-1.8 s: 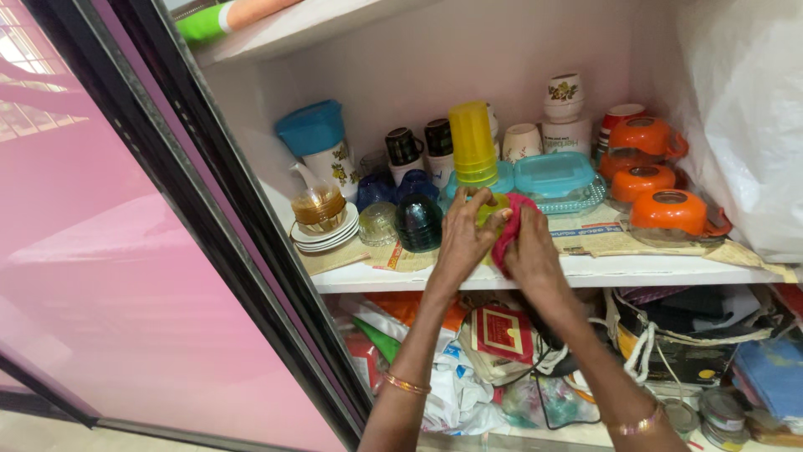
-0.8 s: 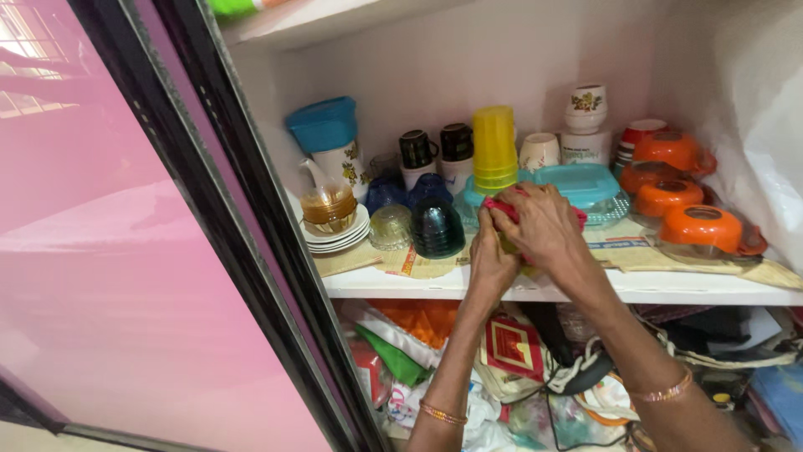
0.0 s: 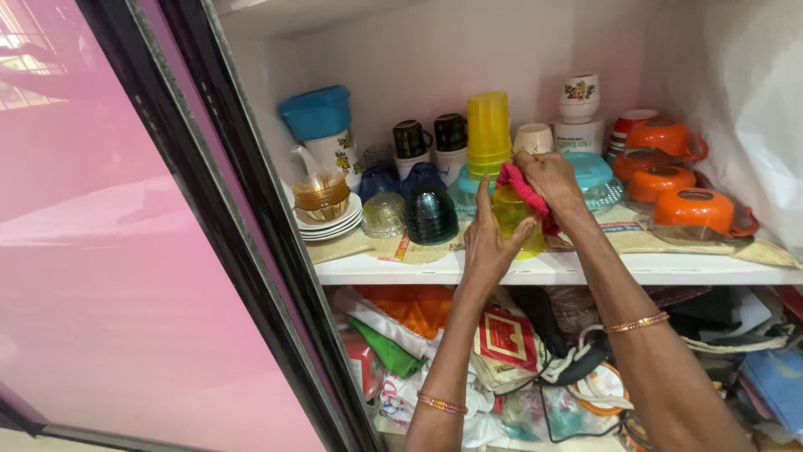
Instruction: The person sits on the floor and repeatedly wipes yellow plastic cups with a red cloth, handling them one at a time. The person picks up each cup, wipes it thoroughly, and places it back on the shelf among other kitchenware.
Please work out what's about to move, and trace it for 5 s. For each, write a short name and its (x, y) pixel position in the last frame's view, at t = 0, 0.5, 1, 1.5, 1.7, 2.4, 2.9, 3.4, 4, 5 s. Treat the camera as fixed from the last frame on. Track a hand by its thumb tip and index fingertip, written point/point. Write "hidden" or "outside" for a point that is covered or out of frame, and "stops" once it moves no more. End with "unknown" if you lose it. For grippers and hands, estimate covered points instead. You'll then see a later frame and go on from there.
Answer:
yellow plastic cup: (517, 222) (523, 220) (526, 233) (557, 235) (542, 230) (555, 229) (514, 209) (512, 224) stops
red cloth: (527, 195) (568, 223) (587, 245) (617, 242) (606, 241) (599, 258) (594, 216) (491, 179) (550, 212) (560, 227)
left hand: (536, 222)/(483, 174) (547, 217)/(509, 187) (522, 218)/(496, 211) (564, 220)/(529, 204) (545, 199)/(511, 197) (571, 231)/(537, 199) (545, 210)/(491, 190) (531, 225)/(489, 202) (535, 232)/(488, 185) (541, 218)/(508, 190)
right hand: (516, 158)/(524, 171) (558, 244)/(566, 227) (602, 221)/(576, 232) (616, 221)/(589, 226) (600, 242)/(590, 232) (611, 237)/(585, 233) (598, 217)/(602, 203) (484, 186)/(503, 177) (557, 221)/(548, 193) (569, 223)/(576, 211)

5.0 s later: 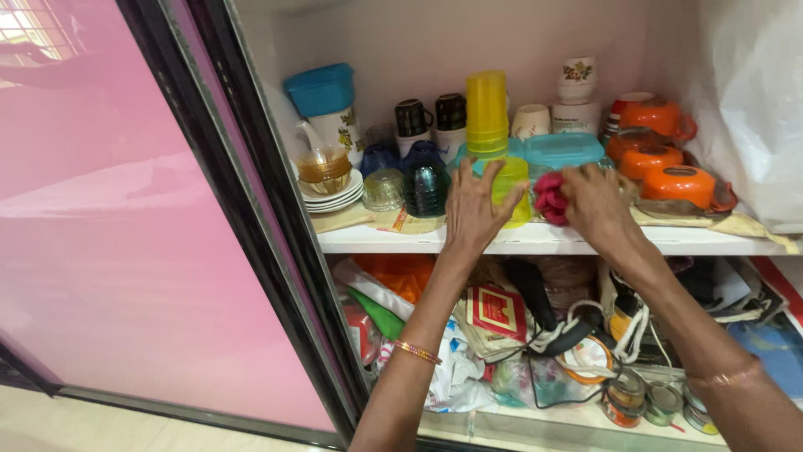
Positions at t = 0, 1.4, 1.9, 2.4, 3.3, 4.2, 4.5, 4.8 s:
yellow plastic cup: (508, 191) (520, 180) (523, 186) (533, 194) (538, 193) (535, 204) stops
red cloth: (551, 198) (573, 196) (556, 211) (562, 211) (573, 214) (570, 227) (574, 238) (575, 235)
left hand: (530, 186)/(500, 158) (503, 154)/(488, 138) (496, 156)/(502, 166) (506, 153)/(511, 171) (540, 162)/(512, 158) (543, 176)/(515, 178) (551, 191)/(521, 182) (544, 189)/(521, 179)
right hand: (559, 194)/(566, 184) (614, 158)/(577, 168) (558, 182)/(547, 205) (561, 190)/(556, 202) (593, 175)/(557, 201) (586, 193)/(561, 225) (594, 197)/(564, 235) (592, 205)/(567, 229)

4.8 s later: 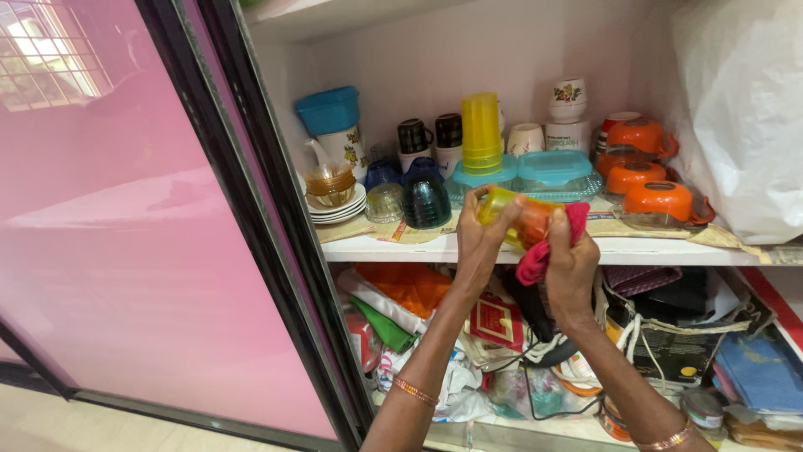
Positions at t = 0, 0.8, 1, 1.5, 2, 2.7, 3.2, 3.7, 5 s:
yellow plastic cup: (516, 218) (495, 202) (508, 234) (508, 226) (496, 212) (494, 210) (482, 210) (497, 206) (511, 224)
red cloth: (550, 242) (559, 189) (476, 181) (466, 174) (485, 182) (538, 207) (506, 211) (524, 210) (509, 234)
left hand: (518, 200)/(501, 192) (527, 197)/(481, 177) (518, 206)/(496, 189) (517, 203)/(490, 184) (523, 207)/(480, 190) (520, 201)/(478, 179) (462, 182)/(468, 180) (489, 180)/(487, 181) (523, 204)/(508, 200)
right hand: (562, 214)/(542, 237) (557, 171)/(562, 187) (467, 187)/(483, 168) (452, 186)/(480, 164) (466, 177)/(493, 180) (540, 192)/(547, 196) (518, 193)/(509, 194) (537, 191)/(532, 191) (491, 270)/(497, 233)

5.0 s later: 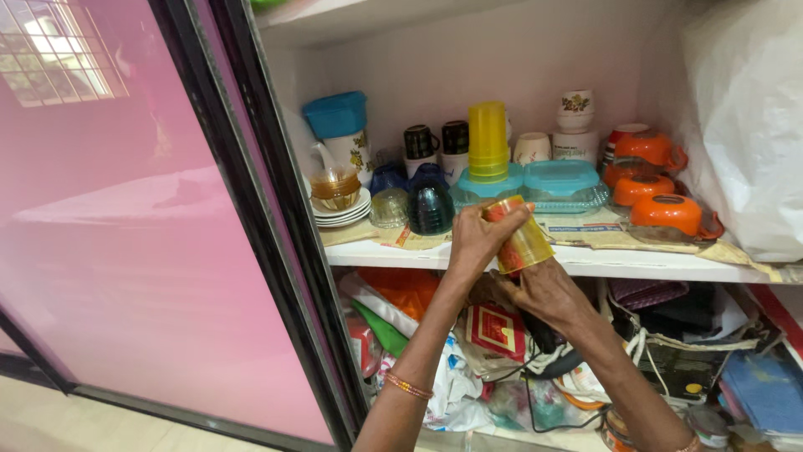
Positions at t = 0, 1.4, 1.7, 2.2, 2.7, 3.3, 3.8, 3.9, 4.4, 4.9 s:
yellow plastic cup: (517, 235) (502, 219) (511, 220) (484, 194) (516, 164) (562, 149) (564, 160) stops
red cloth: (514, 245) (546, 246) (540, 252) (530, 232) stops
left hand: (529, 215)/(515, 210) (515, 207)/(476, 204) (510, 200)/(482, 205) (489, 172)/(453, 175) (548, 155)/(492, 132) (536, 137)/(531, 136) (539, 147)/(540, 166) (548, 168)/(545, 177) (705, 418)/(706, 432) outside
right hand: (496, 281)/(502, 243) (572, 221)/(548, 218) (539, 245)/(541, 239) (519, 239)/(532, 211) (542, 195)/(562, 154) (551, 159)/(582, 133) (557, 169)/(597, 134) (581, 197)/(610, 162) outside outside

